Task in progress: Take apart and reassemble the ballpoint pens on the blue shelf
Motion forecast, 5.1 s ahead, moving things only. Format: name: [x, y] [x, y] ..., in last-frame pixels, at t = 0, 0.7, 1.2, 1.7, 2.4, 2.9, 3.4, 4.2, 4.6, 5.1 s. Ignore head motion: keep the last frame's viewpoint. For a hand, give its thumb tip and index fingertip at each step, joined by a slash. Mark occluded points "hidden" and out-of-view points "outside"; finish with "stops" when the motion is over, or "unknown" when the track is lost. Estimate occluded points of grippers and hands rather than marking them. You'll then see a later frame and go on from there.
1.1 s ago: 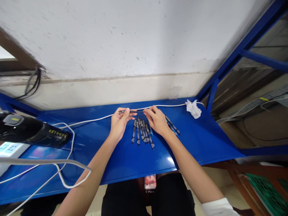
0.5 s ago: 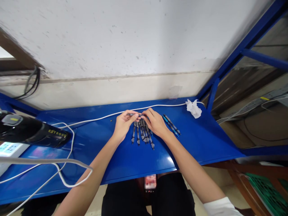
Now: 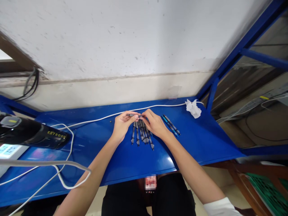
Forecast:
black and grey ballpoint pen: [137, 115] [137, 115] [137, 115] [137, 115] [137, 115] [137, 114] [138, 115] [160, 113] [166, 115] [167, 114]
left hand: [139, 116]/[137, 114] [138, 116]/[137, 114] [138, 117]/[137, 114] [138, 116]/[136, 113] [137, 115]/[135, 112] [135, 114]/[134, 111] [137, 116]/[135, 115] [134, 120]/[131, 117] [135, 122]/[133, 120] [135, 124]/[135, 119]
right hand: [142, 118]/[140, 118] [142, 118]/[140, 117] [141, 119]/[140, 117] [142, 118]/[141, 119] [142, 117]/[142, 119] [142, 116]/[143, 114] [145, 110]/[146, 120] [169, 97]/[165, 105] [175, 101]/[173, 111] [176, 101]/[174, 110]

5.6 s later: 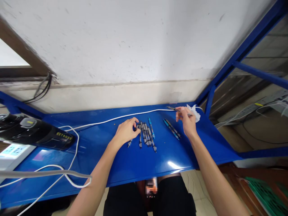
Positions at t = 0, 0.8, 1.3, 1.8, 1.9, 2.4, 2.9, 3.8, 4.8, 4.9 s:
black and grey ballpoint pen: [177, 110] [173, 125] stops
black and grey ballpoint pen: [133, 136] [145, 120] [148, 120] [136, 115] [133, 114] [137, 115] [136, 116] [139, 116] [137, 118] [136, 118]
left hand: [137, 129]/[139, 124] [135, 117]/[136, 115] [139, 120]/[138, 117] [135, 117]/[134, 113] [131, 114]/[130, 111] [132, 114]/[132, 113] [137, 116]/[135, 112] [139, 118]/[136, 114] [137, 115]/[132, 121] [135, 114]/[131, 120]
right hand: [182, 108]/[176, 109] [170, 130]/[170, 123] [171, 129]/[170, 125] [142, 118]/[144, 118] [139, 115]/[141, 116] [139, 118]/[140, 120] stops

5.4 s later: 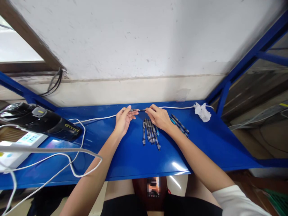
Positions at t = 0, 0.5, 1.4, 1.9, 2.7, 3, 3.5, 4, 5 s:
black and grey ballpoint pen: [136, 111] [138, 111] [142, 113] [142, 112] [142, 112] [142, 112] [141, 113] [141, 112] [165, 111]
left hand: [133, 106]/[129, 112] [139, 110]/[135, 112] [143, 114]/[141, 111] [142, 115]/[141, 111] [142, 115]/[141, 111] [142, 114]/[140, 110] [141, 114]/[140, 111] [140, 113]/[139, 111] [140, 112]/[140, 113]
right hand: [147, 113]/[146, 112] [146, 114]/[144, 113] [144, 115]/[145, 115] [144, 115]/[145, 115] [144, 116]/[144, 114] [144, 116]/[144, 114] [144, 115]/[143, 116] [143, 114]/[144, 116] [170, 99]/[171, 107]

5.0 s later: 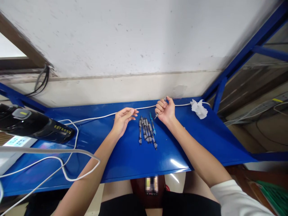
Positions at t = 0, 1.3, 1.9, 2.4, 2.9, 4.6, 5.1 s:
black and grey ballpoint pen: [161, 109] [167, 106] [166, 107] [178, 104] [185, 122] [178, 121] [178, 121]
black and grey ballpoint pen: [140, 132] [140, 132] [140, 132] [140, 132] [140, 132] [142, 130] [136, 122]
left hand: [135, 110]/[136, 111] [143, 193]/[145, 186] [144, 192]/[145, 191] unknown
right hand: [166, 96]/[167, 104] [173, 92]/[168, 104] [168, 92]/[168, 104] [172, 104]/[166, 105] [175, 127]/[176, 118] [136, 130]/[142, 126] [136, 121]/[138, 124]

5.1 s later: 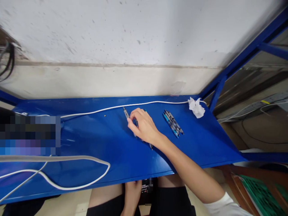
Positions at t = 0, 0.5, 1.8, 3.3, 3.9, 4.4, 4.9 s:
black and grey ballpoint pen: [129, 121] [143, 105] [140, 108] [142, 108] [139, 105] [132, 103] [131, 103]
left hand: [139, 173]/[141, 169] [142, 192]/[146, 202] [142, 105]/[140, 104] [144, 106]/[142, 106] [140, 102]/[137, 104] [129, 97]/[128, 102] [128, 97]/[127, 102]
right hand: [129, 120]/[131, 122] [144, 101]/[144, 109] [142, 112]/[142, 110] [144, 112]/[145, 112] [146, 111]/[145, 107] [149, 108]/[145, 104] [149, 108]/[148, 105]

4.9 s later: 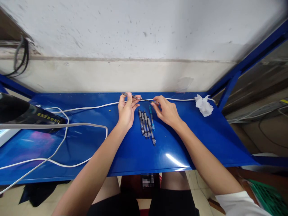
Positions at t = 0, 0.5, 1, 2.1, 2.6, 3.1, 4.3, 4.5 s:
black and grey ballpoint pen: [135, 98] [139, 98] [141, 99] [146, 103] stops
left hand: [132, 92]/[131, 97] [138, 94]/[138, 96] [142, 96]/[141, 96] [151, 105]/[148, 101] [150, 104]/[147, 101] [149, 103]/[145, 98] stops
right hand: [153, 104]/[153, 101] [150, 106]/[150, 105] [151, 106]/[149, 104] [151, 107]/[152, 107] [151, 107]/[150, 106] stops

